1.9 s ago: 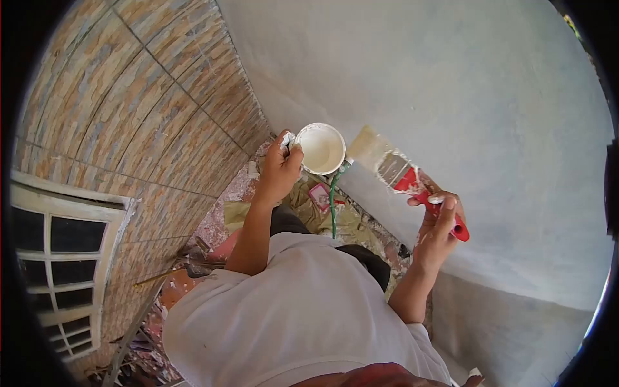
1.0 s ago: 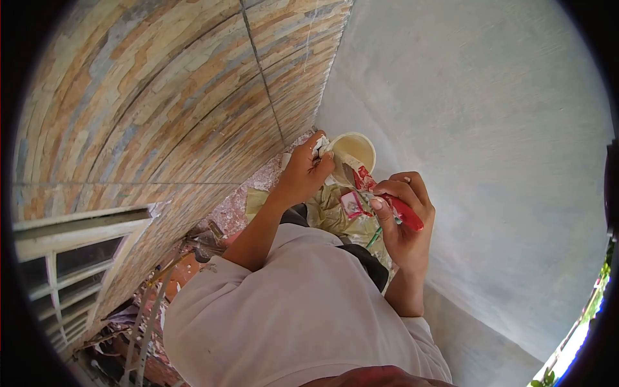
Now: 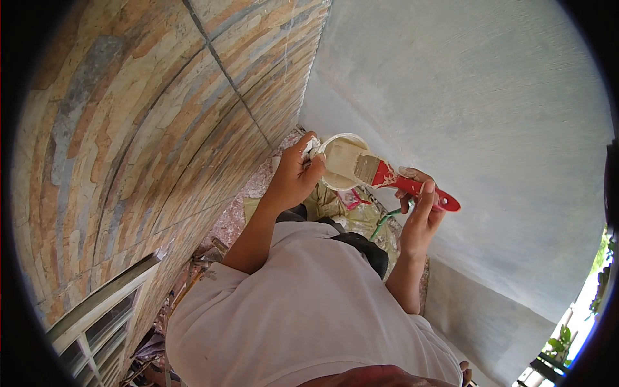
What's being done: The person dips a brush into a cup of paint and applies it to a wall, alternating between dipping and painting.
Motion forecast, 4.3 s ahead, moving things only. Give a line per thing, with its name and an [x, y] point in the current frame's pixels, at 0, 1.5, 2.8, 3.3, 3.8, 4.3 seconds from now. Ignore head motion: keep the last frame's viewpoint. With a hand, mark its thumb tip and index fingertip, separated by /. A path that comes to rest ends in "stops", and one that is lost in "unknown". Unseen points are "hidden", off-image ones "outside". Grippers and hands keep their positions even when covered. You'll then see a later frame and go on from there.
white paint cup: [343, 161] [342, 162] [333, 150] [315, 145] [312, 141] [310, 142]
red-handled paintbrush: [389, 176] [384, 173] [433, 163] [549, 139] [521, 112] [466, 130]
left hand: [323, 157]/[323, 151] [323, 155]/[320, 139] [312, 143]/[311, 127] [294, 141]/[296, 126] [288, 136]/[291, 123] [287, 137]/[292, 131]
right hand: [428, 182]/[405, 178] [428, 184]/[408, 174] [457, 181]/[443, 174] [547, 163]/[550, 159] [513, 145]/[524, 131] [462, 157]/[468, 149]

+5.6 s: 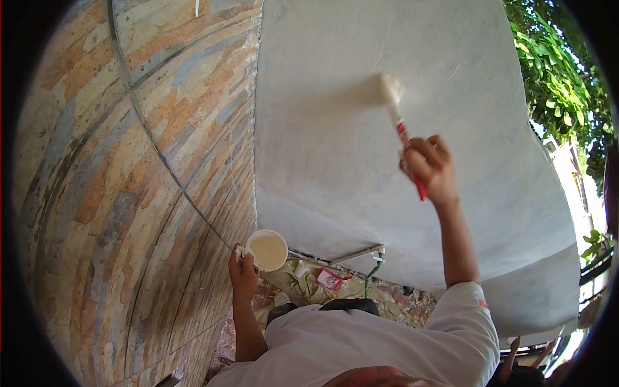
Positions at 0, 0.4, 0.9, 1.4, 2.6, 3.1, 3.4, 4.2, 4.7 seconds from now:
white paint cup: [266, 251] [264, 249] [268, 254] [278, 248] [268, 253] [269, 253] [275, 252] [259, 264] [267, 267]
red-handled paintbrush: [402, 133] [438, 127] [380, 192] [427, 125] [487, 102] [402, 178] [494, 130] [444, 160] [407, 154]
left hand: [247, 253]/[250, 250] [246, 253]/[247, 245] [249, 257]/[247, 249] [259, 251]/[260, 245] [250, 255]/[250, 247] [251, 256]/[245, 243] [257, 254]/[251, 242] [241, 269]/[237, 260] [249, 271]/[243, 260]
right hand: [405, 159]/[410, 157] [440, 150]/[448, 151] [388, 210]/[390, 208] [425, 154]/[431, 153] [485, 119]/[494, 126] [418, 191]/[413, 199] [515, 159]/[502, 162] [463, 181]/[452, 189] [424, 165]/[422, 179]

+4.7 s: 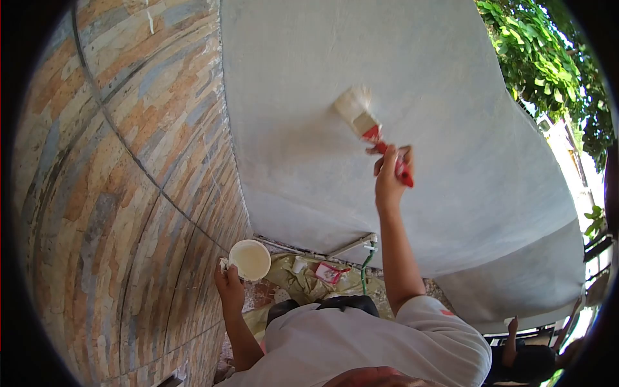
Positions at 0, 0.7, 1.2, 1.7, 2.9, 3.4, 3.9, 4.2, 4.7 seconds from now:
white paint cup: [249, 260] [256, 257] [245, 257] [245, 254] [260, 241] [252, 246] [268, 238] [271, 245] [292, 234]
red-handled paintbrush: [373, 134] [361, 121] [431, 39] [354, 160] [491, 84] [401, 207] [500, 146] [415, 215] [429, 210]
left hand: [231, 265]/[226, 255] [239, 261]/[238, 252] [228, 262]/[227, 254] [225, 258]/[225, 252] [243, 243]/[238, 232] [236, 248]/[233, 239] [251, 238]/[248, 229] [255, 245]/[247, 235] [276, 232]/[271, 225]
right hand: [393, 144]/[393, 159] [364, 147]/[371, 145] [436, 59]/[449, 59] [363, 176]/[367, 174] [506, 105]/[498, 114] [414, 218]/[406, 223] [509, 168]/[500, 169] [422, 227]/[415, 230] [444, 219]/[437, 225]

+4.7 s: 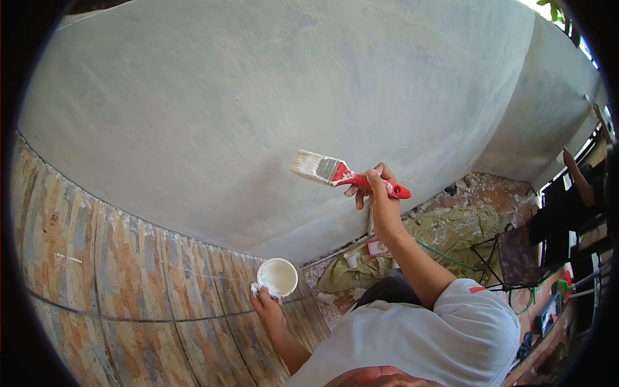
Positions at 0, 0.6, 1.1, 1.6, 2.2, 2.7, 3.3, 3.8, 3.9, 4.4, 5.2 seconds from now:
white paint cup: [277, 278] [306, 261] [334, 241] [336, 237] [344, 235] [339, 235] [335, 233] [335, 237] [337, 237] [344, 236] [348, 237]
red-handled paintbrush: [346, 176] [338, 243] [348, 230] [353, 218] [358, 217] [368, 201] [369, 200] [362, 219] [360, 222] [362, 227] [365, 223]
left hand: [261, 287]/[258, 283] [293, 271]/[295, 270] [324, 255]/[318, 250] [325, 250]/[312, 245] [331, 247]/[319, 241] [327, 247]/[316, 243] [325, 246]/[319, 241] [327, 250]/[317, 247] [328, 252]/[322, 248] [334, 247]/[325, 242] [339, 249]/[328, 245]
right hand: [372, 170]/[371, 181] [347, 231]/[358, 231] [354, 226]/[360, 220] [357, 209]/[366, 207] [361, 200]/[370, 204] [376, 173]/[379, 179] [377, 180]/[384, 183] [374, 218]/[374, 210] [373, 222]/[372, 214] [371, 228]/[370, 221] [370, 219]/[375, 212]

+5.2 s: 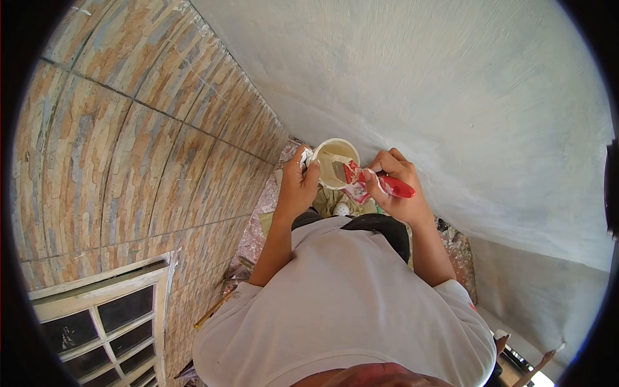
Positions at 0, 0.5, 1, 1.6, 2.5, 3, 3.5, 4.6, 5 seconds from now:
white paint cup: [336, 164] [333, 165] [327, 160] [323, 154] [243, 132] [223, 121] [225, 127] [209, 127] [214, 130]
red-handled paintbrush: [358, 174] [370, 171] [379, 169] [375, 160] hidden hidden hidden hidden hidden
left hand: [316, 163]/[313, 150] [313, 165]/[313, 155] [308, 162]/[303, 148] [302, 158]/[295, 148] [226, 139]/[229, 130] [206, 124]/[212, 116] [207, 126]/[213, 116] [195, 128]/[201, 118] [198, 130]/[204, 120]
right hand: [366, 177]/[376, 177] [392, 160]/[395, 173] [407, 166]/[399, 170] [392, 164]/[390, 170] unknown

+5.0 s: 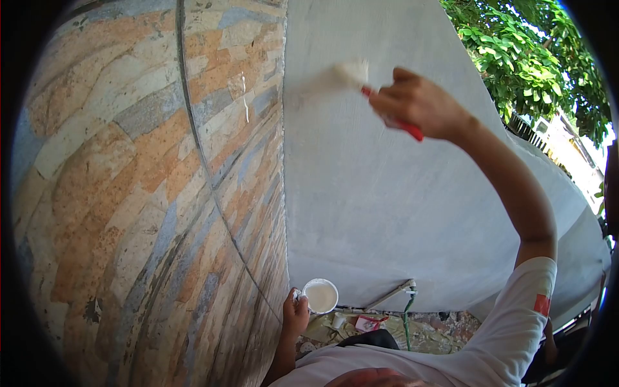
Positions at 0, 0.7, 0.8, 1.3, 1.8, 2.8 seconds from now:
red-handled paintbrush: [371, 94] [390, 106] [407, 67] [395, 105] [404, 61] outside
right hand: [385, 105]/[382, 95] [405, 114]/[403, 105] [422, 78]/[417, 67] [409, 117]/[407, 112] outside outside

